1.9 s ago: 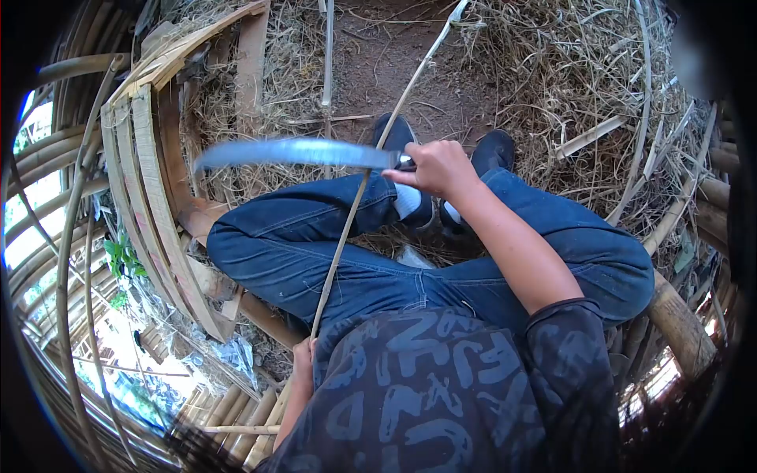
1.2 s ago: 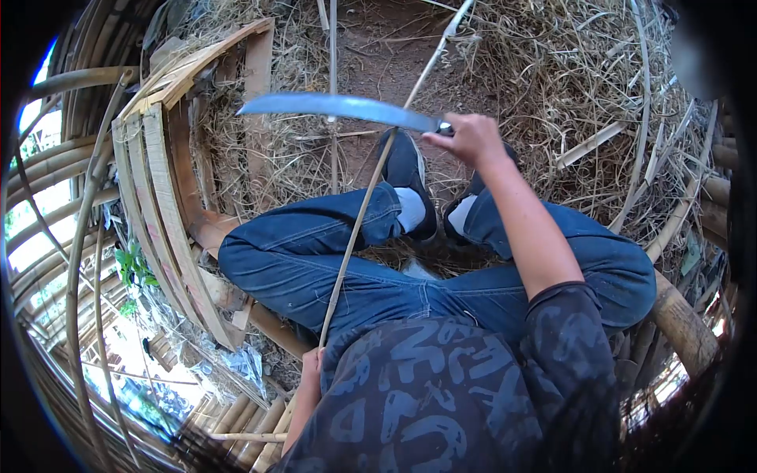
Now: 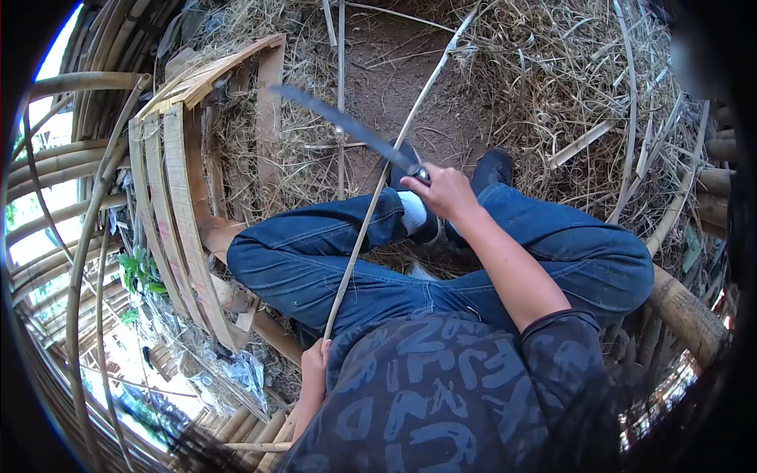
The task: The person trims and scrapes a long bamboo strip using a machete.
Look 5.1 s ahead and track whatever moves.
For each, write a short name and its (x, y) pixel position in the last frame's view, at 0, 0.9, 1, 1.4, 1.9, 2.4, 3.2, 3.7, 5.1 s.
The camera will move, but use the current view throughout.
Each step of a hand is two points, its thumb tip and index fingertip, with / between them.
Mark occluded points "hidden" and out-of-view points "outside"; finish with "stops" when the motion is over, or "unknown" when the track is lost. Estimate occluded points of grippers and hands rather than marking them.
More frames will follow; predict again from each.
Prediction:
machete with dark handle: (361, 134) (348, 171) (371, 146) (381, 135) (384, 114) (385, 108) (405, 86) (401, 89) (353, 153)
right hand: (403, 180)/(427, 180) (404, 194)/(432, 188) (417, 178)/(445, 179) (421, 167)/(449, 173) (425, 149)/(454, 156) (426, 142)/(454, 145) (445, 126)/(468, 135) (443, 125)/(468, 130) (395, 182)/(432, 188)

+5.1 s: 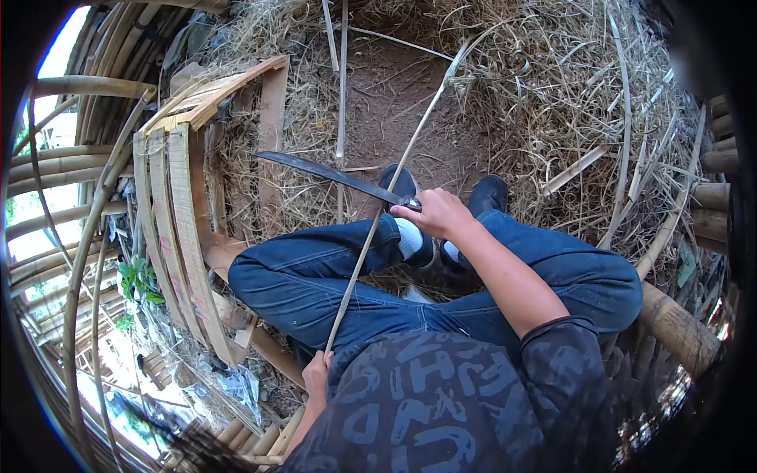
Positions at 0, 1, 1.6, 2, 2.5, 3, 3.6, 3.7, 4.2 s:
machete with dark handle: (352, 182) (385, 135) (381, 125) (439, 77) (363, 150) (340, 195) (355, 186) (358, 185) (444, 91)
right hand: (392, 212)/(427, 216) (427, 172)/(459, 180) (424, 161)/(452, 170) (465, 116)/(487, 133) (415, 181)/(442, 179) (392, 227)/(423, 223) (405, 207)/(436, 197) (408, 200)/(441, 190) (478, 126)/(505, 141)

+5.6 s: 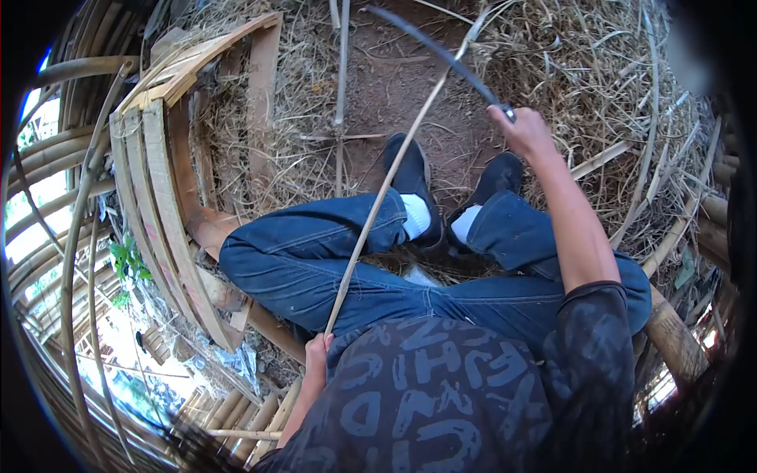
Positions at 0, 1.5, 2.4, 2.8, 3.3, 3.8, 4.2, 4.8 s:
machete with dark handle: (458, 66) (371, 185) (396, 108) (378, 120) (382, 118) (384, 116) (415, 83) (369, 128)
right hand: (488, 112)/(511, 135) (424, 196)/(460, 181) (450, 136)/(481, 140) (436, 161)/(462, 164) (437, 157)/(465, 158) (436, 159)/(464, 160) (457, 135)/(477, 151) (418, 185)/(445, 189)

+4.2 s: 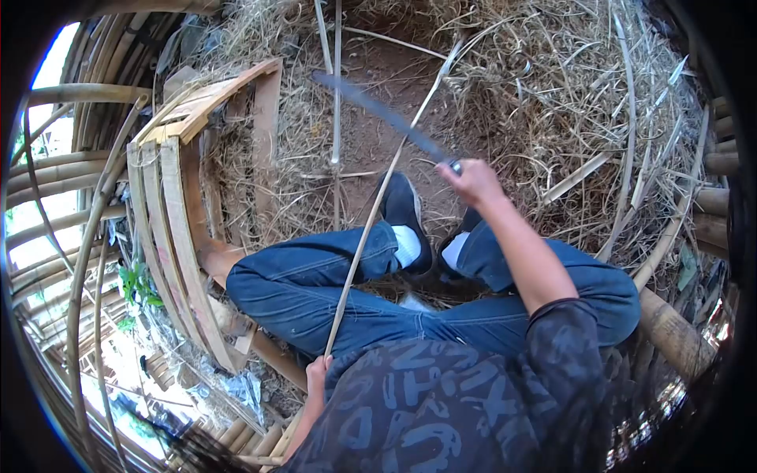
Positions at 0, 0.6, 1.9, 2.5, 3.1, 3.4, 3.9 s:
machete with dark handle: (399, 123) (358, 166) (370, 159) (445, 116) (427, 140) (430, 127) (418, 146)
right hand: (437, 168)/(460, 181) (402, 215)/(429, 218) (425, 210)/(426, 197) (473, 176)/(474, 166) (470, 203)/(468, 193) (477, 187)/(477, 177) (468, 204)/(469, 191)

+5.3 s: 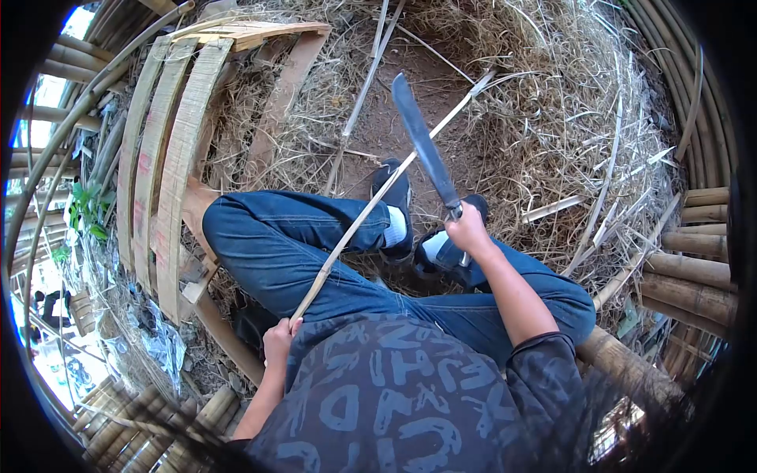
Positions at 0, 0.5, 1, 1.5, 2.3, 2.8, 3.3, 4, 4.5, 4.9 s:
machete with dark handle: (431, 158) (389, 174) (341, 210) (336, 216) (502, 187) (562, 170) (563, 153) (554, 144) (531, 155) (554, 147)
long thin bamboo strip: (381, 193) (352, 195) (341, 181) (326, 197) (334, 196) (461, 240) (480, 223) (495, 200) (479, 179) (486, 182)
left hand: (300, 319)/(288, 331) (274, 313)/(264, 330) (252, 303)/(237, 322) (248, 306)/(227, 322) (152, 414)/(147, 422) (280, 350)/(254, 355) (307, 338)/(282, 344) (330, 310)/(301, 309) (333, 283)/(307, 290) (342, 282)/(317, 289)
right hand: (451, 220)/(448, 211) (427, 243)/(422, 232) (398, 281)/(395, 271) (392, 288)/(388, 277) (480, 277)/(484, 287) (542, 249)/(542, 250) (548, 212)/(550, 212) (555, 202)/(557, 203) (515, 207)/(518, 209) (544, 197)/(547, 200)

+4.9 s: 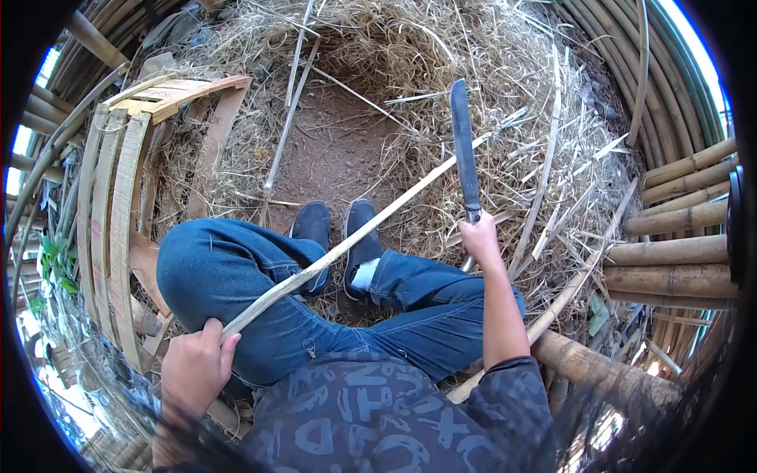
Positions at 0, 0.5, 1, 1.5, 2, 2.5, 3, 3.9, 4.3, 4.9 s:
machete with dark handle: (467, 169) (435, 179) (461, 166) (440, 185) (455, 179) (455, 179) (431, 191) (434, 190) (433, 188) (425, 175)
long thin bamboo strip: (365, 229) (349, 226) (348, 231) (341, 228) (334, 236) (324, 243) (311, 239) (308, 237) stops
right hand: (462, 223)/(466, 226) (446, 237)/(452, 237) (461, 227)/(466, 226) (446, 249)/(449, 248) (452, 238)/(456, 238) (463, 250)/(469, 244) (443, 264)/(448, 261) (441, 269)/(448, 260) (438, 262)/(444, 256) (423, 246)/(429, 241)

